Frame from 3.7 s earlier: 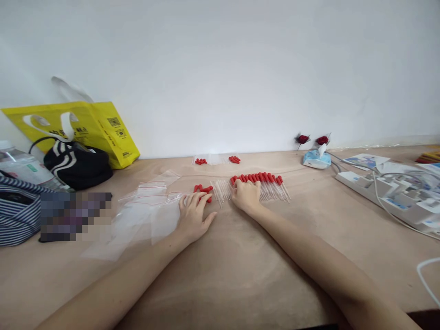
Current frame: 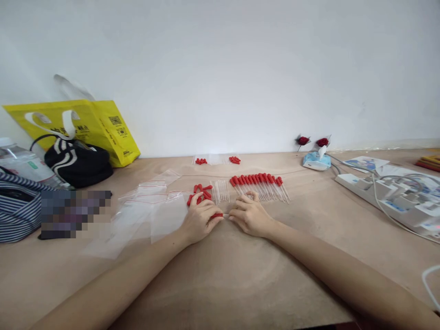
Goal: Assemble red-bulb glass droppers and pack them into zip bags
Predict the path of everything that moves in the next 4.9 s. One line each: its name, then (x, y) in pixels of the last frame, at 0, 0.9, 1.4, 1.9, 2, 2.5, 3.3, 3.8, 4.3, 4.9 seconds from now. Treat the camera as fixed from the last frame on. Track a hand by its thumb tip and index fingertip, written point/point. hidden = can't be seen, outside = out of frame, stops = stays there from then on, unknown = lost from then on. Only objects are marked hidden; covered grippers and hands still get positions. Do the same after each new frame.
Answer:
red rubber bulb: (217, 215) (229, 182) (229, 181) (229, 181) (229, 181) (229, 181) (229, 181) (229, 181) (229, 181) hidden
clear glass dropper tube: (229, 215) (233, 190) (234, 191) (235, 192) (235, 192) (235, 192) (235, 192) (235, 192) hidden hidden
red rubber bulb: hidden hidden (193, 197) (214, 200) (219, 207) (219, 210) (219, 217) (220, 221) (232, 183) (229, 180)
clear glass dropper tube: hidden hidden hidden (234, 190) (236, 198) (233, 208) (232, 216) (232, 220) (238, 193) (233, 189)
left hand: (222, 216)/(223, 217) (209, 205)/(202, 192) (199, 196)/(199, 196) (213, 201)/(214, 201) (218, 208)/(221, 206) (220, 211)/(224, 211) (223, 218)/(225, 219) (227, 221)/(228, 223) (214, 209)/(210, 188) (207, 205)/(197, 202)
right hand: (231, 217)/(231, 218) (229, 187)/(231, 190) (227, 191)/(230, 191) (238, 194)/(236, 194) (243, 201)/(238, 199) (245, 212)/(235, 209) (242, 216)/(232, 218) (235, 220)/(233, 222) (239, 193)/(238, 192) (233, 187)/(235, 186)

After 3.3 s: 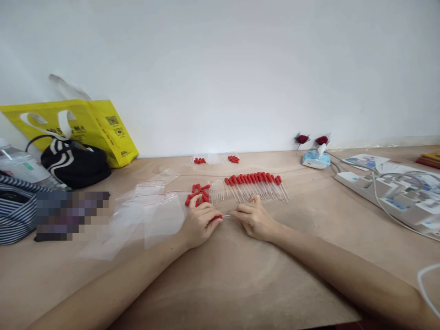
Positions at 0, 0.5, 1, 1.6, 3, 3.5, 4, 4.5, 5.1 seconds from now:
red rubber bulb: (217, 217) (218, 222) (230, 183) (228, 179) hidden hidden hidden hidden hidden
clear glass dropper tube: (230, 216) (231, 220) (237, 193) (231, 189) hidden hidden hidden hidden hidden
red rubber bulb: hidden hidden hidden hidden (208, 211) (218, 218) (217, 211) (217, 218) (219, 219)
clear glass dropper tube: hidden hidden hidden hidden (240, 220) (236, 219) (231, 210) (229, 217) (229, 219)
left hand: (221, 218)/(223, 219) (225, 221)/(226, 223) (212, 209)/(208, 188) (205, 205)/(195, 202) (203, 215)/(206, 210) (220, 218)/(222, 218) (216, 213)/(221, 212) (219, 218)/(222, 221) (221, 220)/(225, 223)
right hand: (240, 216)/(231, 218) (234, 220)/(231, 222) (237, 193)/(236, 191) (232, 186)/(234, 185) (252, 217)/(257, 219) (241, 220)/(245, 218) (240, 213)/(234, 211) (239, 220)/(229, 219) (232, 219)/(229, 221)

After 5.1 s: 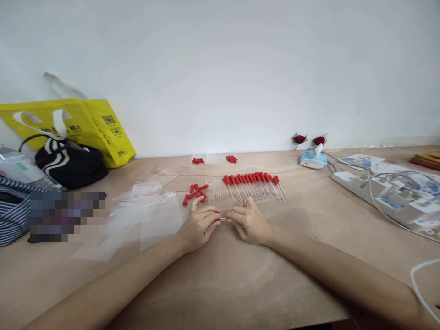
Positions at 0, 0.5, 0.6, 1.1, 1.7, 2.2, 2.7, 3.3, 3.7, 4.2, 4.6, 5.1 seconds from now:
red rubber bulb: (216, 220) (213, 216) (213, 217) (216, 205) (220, 180) stops
clear glass dropper tube: (225, 219) (224, 215) (223, 216) (227, 212) (224, 190) (225, 191) stops
red rubber bulb: hidden hidden hidden hidden hidden (186, 197) (212, 217) (214, 213) (216, 210) (215, 212) (217, 220) (215, 219)
clear glass dropper tube: hidden hidden hidden hidden hidden hidden (234, 195) (232, 213) (230, 210) (227, 213) (227, 220) (226, 219)
left hand: (218, 220)/(222, 224) (215, 216)/(217, 217) (215, 217)/(217, 219) (211, 211)/(210, 197) (198, 208)/(192, 201) (189, 199)/(186, 202) (209, 219)/(209, 217) (215, 214)/(217, 215) (215, 212)/(220, 209) (215, 213)/(219, 213) (218, 221)/(221, 222) (219, 221)/(221, 222)
right hand: (229, 219)/(226, 222) (227, 217)/(225, 219) (227, 218)/(226, 221) (229, 212)/(231, 217) (223, 185)/(224, 188) (221, 190)/(222, 190) (235, 198)/(237, 197) (239, 212)/(238, 213) (239, 210)/(237, 213) (235, 217)/(230, 215) (232, 221)/(234, 223) (232, 220)/(233, 222)

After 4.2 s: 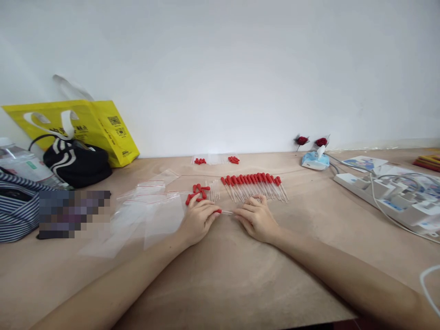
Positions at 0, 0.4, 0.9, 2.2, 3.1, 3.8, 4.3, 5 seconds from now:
red rubber bulb: (218, 212) (219, 219) (218, 218) (215, 218) (216, 221) (227, 185) (229, 181) hidden
clear glass dropper tube: (230, 213) (229, 219) (228, 218) (227, 217) (227, 220) (234, 194) (233, 189) hidden
left hand: (218, 212)/(222, 213) (221, 221)/(223, 221) (222, 220)/(223, 222) (221, 219)/(220, 222) (224, 221)/(221, 225) (209, 208)/(207, 190) (202, 206)/(197, 196) (189, 200)/(188, 194)
right hand: (237, 216)/(233, 215) (235, 221)/(236, 222) (235, 220)/(235, 222) (233, 218)/(232, 219) (229, 220)/(229, 224) (236, 198)/(234, 199) (232, 186)/(234, 188) (220, 189)/(222, 190)

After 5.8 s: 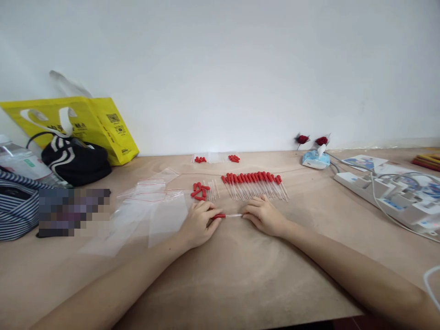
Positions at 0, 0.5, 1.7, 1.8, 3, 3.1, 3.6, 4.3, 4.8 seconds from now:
red rubber bulb: (219, 216) (222, 216) (221, 216) (221, 216) (224, 193) (225, 182) (220, 180) stops
clear glass dropper tube: (235, 215) (234, 216) (232, 217) (232, 217) (234, 204) (232, 193) (223, 189) (225, 191) (226, 192)
red rubber bulb: hidden hidden hidden hidden hidden hidden hidden (203, 198) (218, 213)
left hand: (219, 218)/(224, 214) (223, 216)/(227, 215) (221, 215)/(225, 217) (222, 217)/(226, 219) (209, 209)/(209, 196) (206, 208)/(203, 196) (202, 203)/(201, 198) (205, 201)/(205, 197) (219, 215)/(221, 215)
right hand: (244, 214)/(243, 216) (241, 215)/(240, 217) (241, 219)/(236, 221) (241, 218)/(235, 220) (236, 206)/(234, 209) (234, 195)/(232, 196) (222, 187)/(223, 188) (222, 186)/(222, 185) (254, 209)/(241, 205)

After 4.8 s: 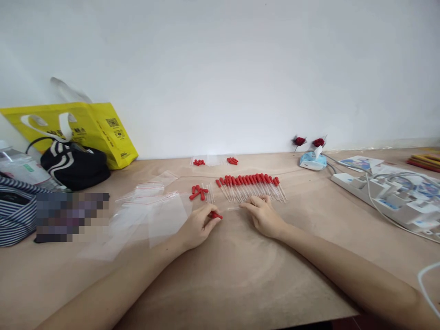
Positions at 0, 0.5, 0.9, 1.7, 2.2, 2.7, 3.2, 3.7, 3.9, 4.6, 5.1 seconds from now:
red rubber bulb: (216, 215) (220, 215) (218, 214) (219, 222) (221, 225) (218, 222) (216, 213) (221, 182) (221, 182) hidden hidden
clear glass dropper tube: (235, 208) (234, 214) (232, 214) (231, 222) (231, 225) (230, 222) (228, 216) hidden hidden hidden hidden
red rubber bulb: hidden hidden hidden hidden hidden hidden hidden hidden hidden (206, 189) (206, 198)
left hand: (217, 218)/(220, 217) (220, 219)/(224, 215) (219, 215)/(222, 214) (222, 223)/(224, 225) (225, 225)/(227, 227) (222, 223)/(224, 227) (217, 214)/(218, 206) (205, 208)/(202, 194) (204, 206)/(200, 193) (202, 191)/(208, 193) (205, 203)/(207, 198)
right hand: (252, 211)/(240, 208) (244, 215)/(241, 215) (241, 215)/(238, 218) (238, 223)/(234, 226) (233, 224)/(234, 231) (233, 222)/(231, 227) (233, 218)/(230, 217) (223, 189)/(225, 188) (221, 189)/(225, 189) (210, 192)/(215, 192) (220, 194)/(224, 198)

